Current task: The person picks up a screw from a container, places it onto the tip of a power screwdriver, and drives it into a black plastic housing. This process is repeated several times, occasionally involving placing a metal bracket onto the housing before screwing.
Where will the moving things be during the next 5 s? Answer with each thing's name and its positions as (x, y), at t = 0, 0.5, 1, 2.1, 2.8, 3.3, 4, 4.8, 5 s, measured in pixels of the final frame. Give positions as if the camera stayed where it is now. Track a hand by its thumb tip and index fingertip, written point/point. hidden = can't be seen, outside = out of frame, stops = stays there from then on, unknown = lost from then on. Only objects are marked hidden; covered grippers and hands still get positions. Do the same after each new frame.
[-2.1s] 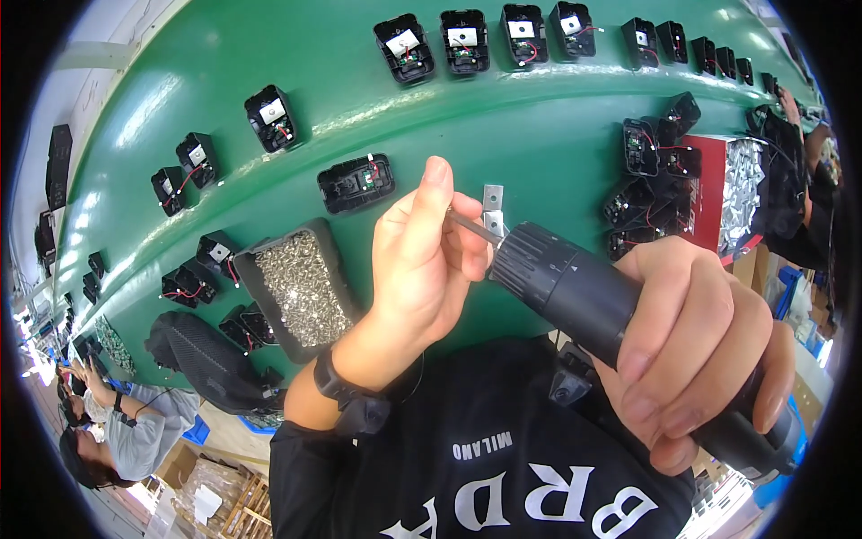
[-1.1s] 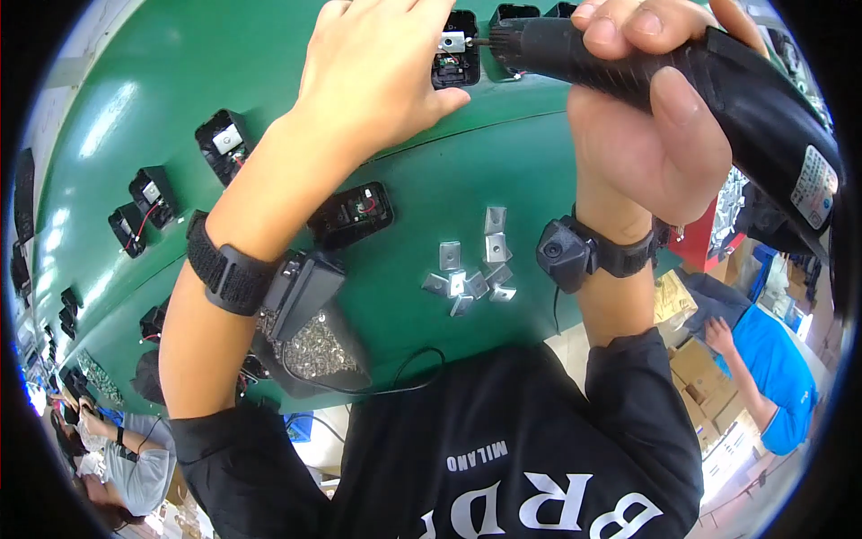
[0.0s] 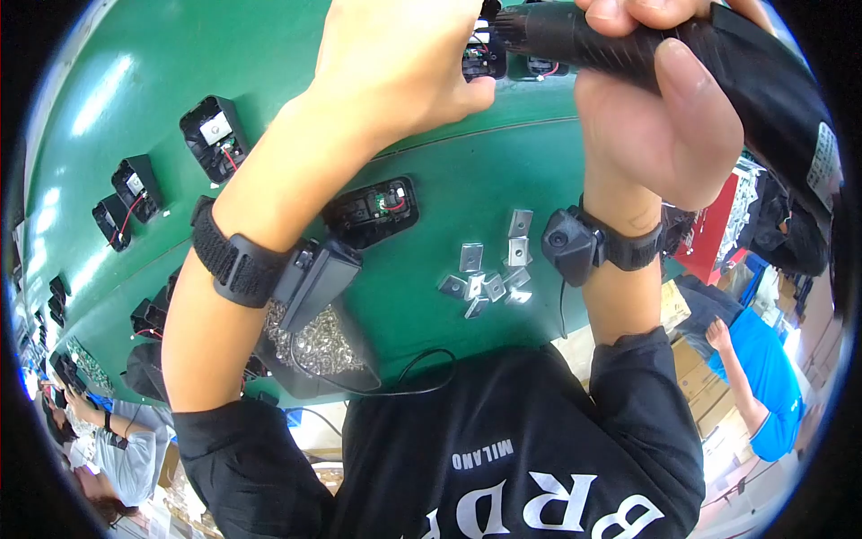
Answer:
black power screwdriver: (700, 65) (713, 56) (694, 25) (707, 331) (651, 378) (667, 396) (735, 172) (699, 67) (692, 61)
black plastic housing: (482, 47) (492, 48) (475, 35) (307, 66) stops
black plastic housing: (545, 61) (545, 61) (545, 61) (545, 61) (545, 61) (545, 61) (545, 61) (490, 50) (488, 48)
small silver screw: hidden hidden hidden (328, 266) (457, 264) (473, 273) hidden hidden (491, 42)
left hand: (483, 72)/(477, 16) (481, 65)/(475, 27) (470, 65)/(456, 13) (317, 283)/(316, 277) (436, 246)/(423, 271) (450, 248)/(475, 259) (477, 114)/(487, 44) (473, 65)/(466, 22) (472, 63)/(466, 24)

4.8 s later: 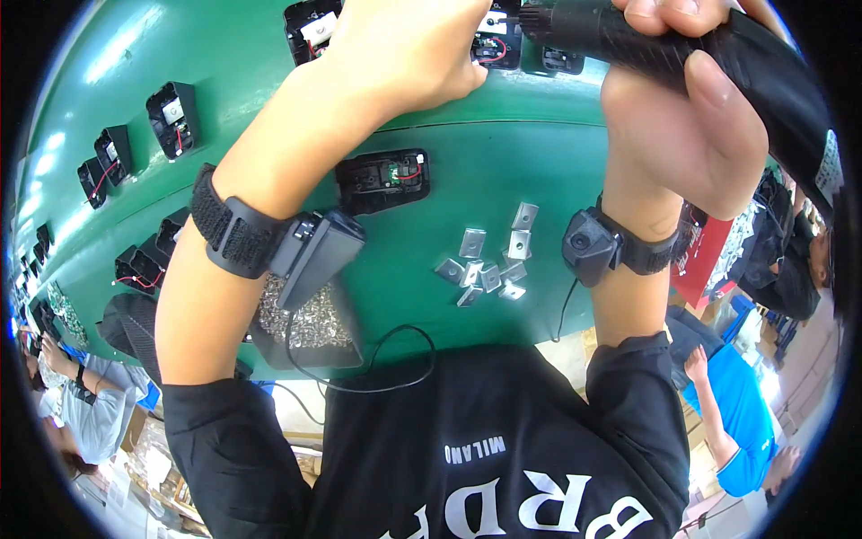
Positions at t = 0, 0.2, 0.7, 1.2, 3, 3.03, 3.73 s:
black power screwdriver: (707, 65) (700, 58) (691, 57) (682, 48) (685, 307) (686, 309) (690, 348)
black plastic housing: (497, 38) (494, 35) (486, 32) (482, 28) (286, 44) stops
left hand: (479, 53)/(478, 10) (479, 51)/(478, 12) (472, 46)/(468, 13) (467, 44)/(462, 8) (305, 250)/(301, 243) (310, 250)/(305, 245) (340, 251)/(337, 252)

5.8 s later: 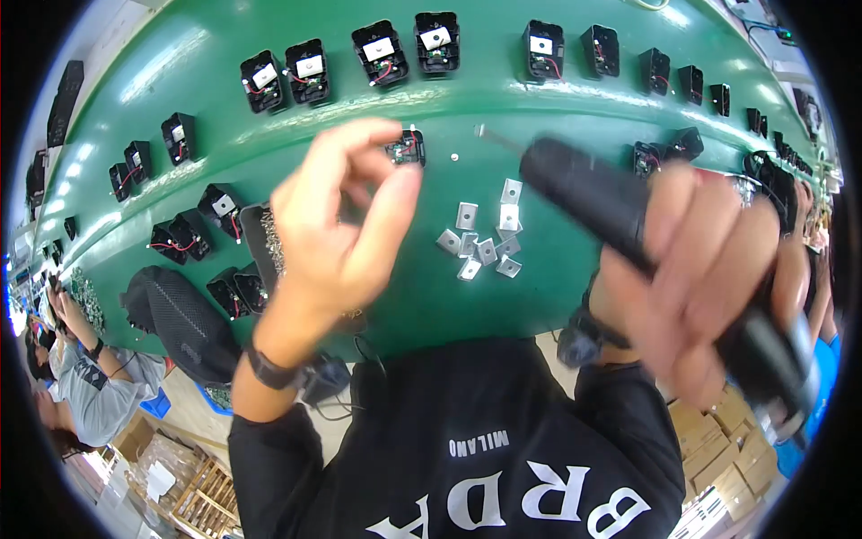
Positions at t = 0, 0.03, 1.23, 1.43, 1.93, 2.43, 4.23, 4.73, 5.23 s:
black power screwdriver: (680, 256) (693, 229) (527, 23) (527, 22) (515, 16) (510, 12) (649, 381) (641, 376) (673, 364)
black plastic housing: (436, 43) (436, 43) (414, 64) (414, 65) (415, 65) (414, 65) (357, 88) stops
small silver screw: (481, 131) (494, 110) (373, 60) (374, 60) hidden hidden hidden hidden hidden
left hand: (416, 173)/(395, 120) (420, 155)/(397, 94) (422, 88)/(407, 50) (420, 89)/(404, 55) stops
right hand: (662, 384)/(771, 319) (676, 356)/(787, 272) (488, 48)/outside (486, 37)/outside (476, 37)/outside (463, 30)/outside (597, 404)/(647, 368) (590, 388)/(639, 354) (640, 389)/(689, 351)

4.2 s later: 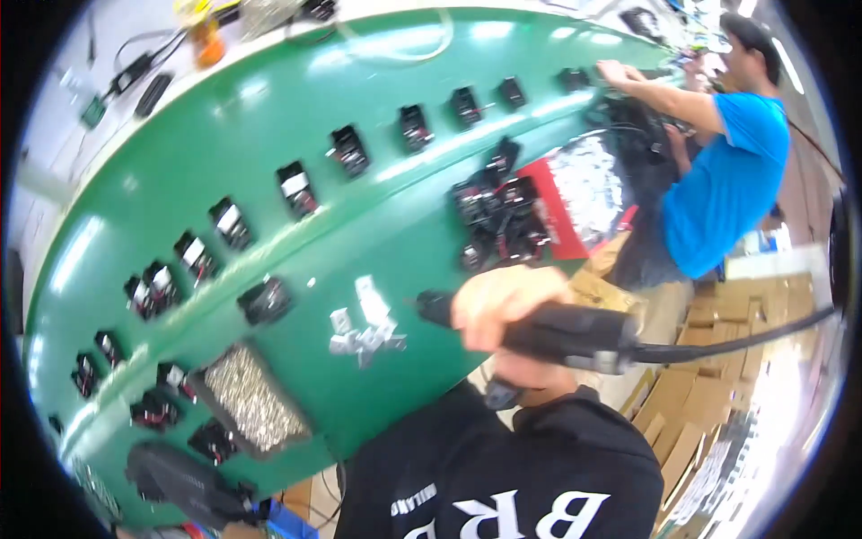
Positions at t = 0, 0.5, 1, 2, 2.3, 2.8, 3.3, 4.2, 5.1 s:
black power screwdriver: (532, 327) (527, 329) (559, 298) (584, 272) (580, 267) (575, 266) (572, 268) (461, 339) (367, 404)
black plastic housing: (349, 151) (349, 151) (349, 151) (349, 151) (349, 151) (349, 151) (318, 157) (347, 125) (347, 125)
small metal bracket: (365, 287) (365, 287) (365, 287) (332, 135) (327, 145) (317, 149) (322, 148) (250, 189) (250, 189)
right hand: (497, 377)/(513, 317) (489, 368)/(504, 312) (546, 342)/(563, 277) (573, 320)/(591, 263) (567, 316)/(591, 262) (569, 318)/(585, 256) (558, 317)/(581, 267) (469, 391)/(455, 350) (400, 483)/(366, 486)

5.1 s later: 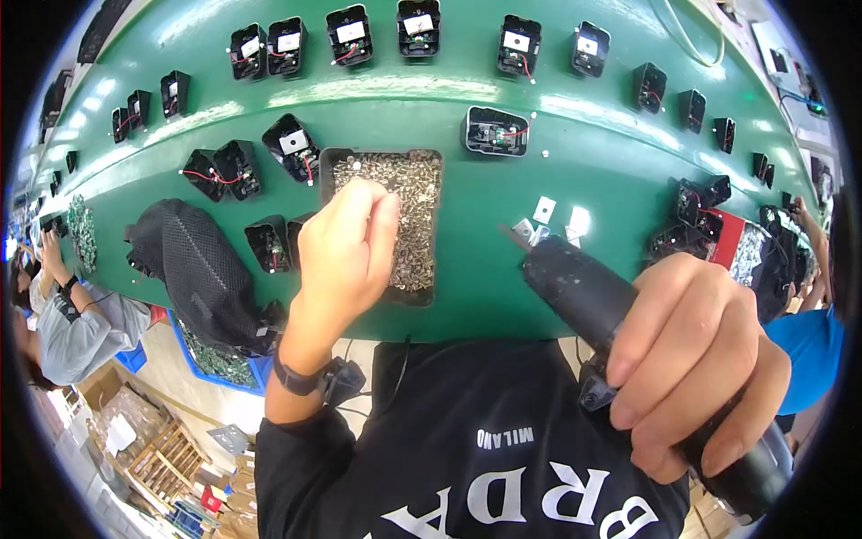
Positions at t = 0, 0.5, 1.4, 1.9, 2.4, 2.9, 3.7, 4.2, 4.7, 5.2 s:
black power screwdriver: (660, 367) (628, 340) (631, 326) (637, 317) (546, 39) (588, 13) (595, 22) (603, 23) (633, 55) (717, 235)
black plastic housing: (519, 46) (519, 46) (519, 46) (519, 46) (519, 46) (482, 60) (489, 60) (483, 62) (473, 66) hidden
black plastic housing: (589, 49) (589, 49) (589, 49) (589, 49) (589, 49) (589, 49) (589, 49) (589, 49) (589, 49) (522, 42)
small metal bracket: (587, 46) (587, 46) (587, 46) (587, 46) (587, 46) (587, 46) (587, 46) (587, 46) (587, 46) (541, 31)
small silver screw: hidden (429, 242) (446, 235) (456, 234) (411, 50) (458, 37) hidden hidden hidden hidden
left hand: (383, 206)/(379, 210) (406, 224)/(431, 249) (434, 211)/(447, 243) (448, 205)/(459, 245) (432, 64)/(432, 2) (480, 87)/(473, 38) (489, 86)/(477, 47) (485, 90)/(482, 38) (460, 96)/(478, 36) (469, 72)/(507, 16)
right hand: (606, 449)/(682, 454) (643, 468)/(731, 435) (643, 453)/(726, 412) (657, 430)/(740, 390) (591, 92)/outside (632, 58)/outside (633, 73)/outside (640, 85)/(642, 2) (694, 136)/(712, 64) (714, 300)/(768, 237)

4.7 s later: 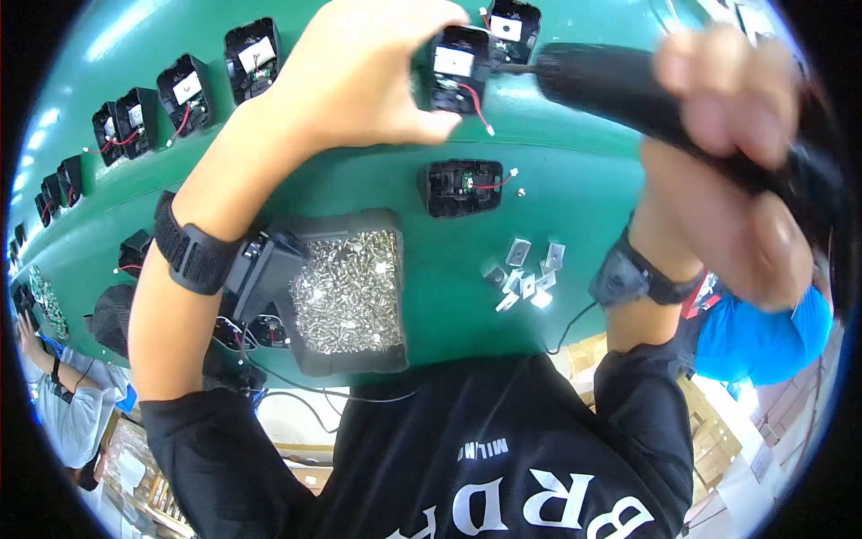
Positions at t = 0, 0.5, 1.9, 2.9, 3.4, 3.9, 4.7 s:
black power screwdriver: (707, 115) (731, 325) (707, 357) (713, 367) (717, 352) (709, 371) (707, 369)
black plastic housing: (458, 70) hidden (432, 87) stops
black plastic housing: (512, 30) (473, 42) hidden (582, 85) stops
black plastic housing: (704, 192) (704, 192) (693, 150) (744, 197) (744, 197) (744, 197) (655, 115)
black plastic housing: (744, 229) (744, 229) (689, 147) (721, 170) (701, 156) (723, 159) (727, 160)
black plastic housing: (684, 128) (684, 128) (684, 128) (714, 151) (734, 165) stops
small metal bracket: (506, 27) (486, 36) hidden (590, 82) stops
left hand: (437, 103)/(463, 22) (444, 60)/outside (563, 108)/(571, 51) (680, 142)/(711, 118) (584, 114)/(634, 57) (668, 131)/(703, 104) (568, 92)/(618, 47)
right hand: (753, 256)/(805, 187) (712, 385)/(778, 343) (673, 374)/(719, 365) (692, 376)/(718, 371) (690, 371)/(729, 360) (685, 384)/(719, 375) (681, 381)/(716, 370)

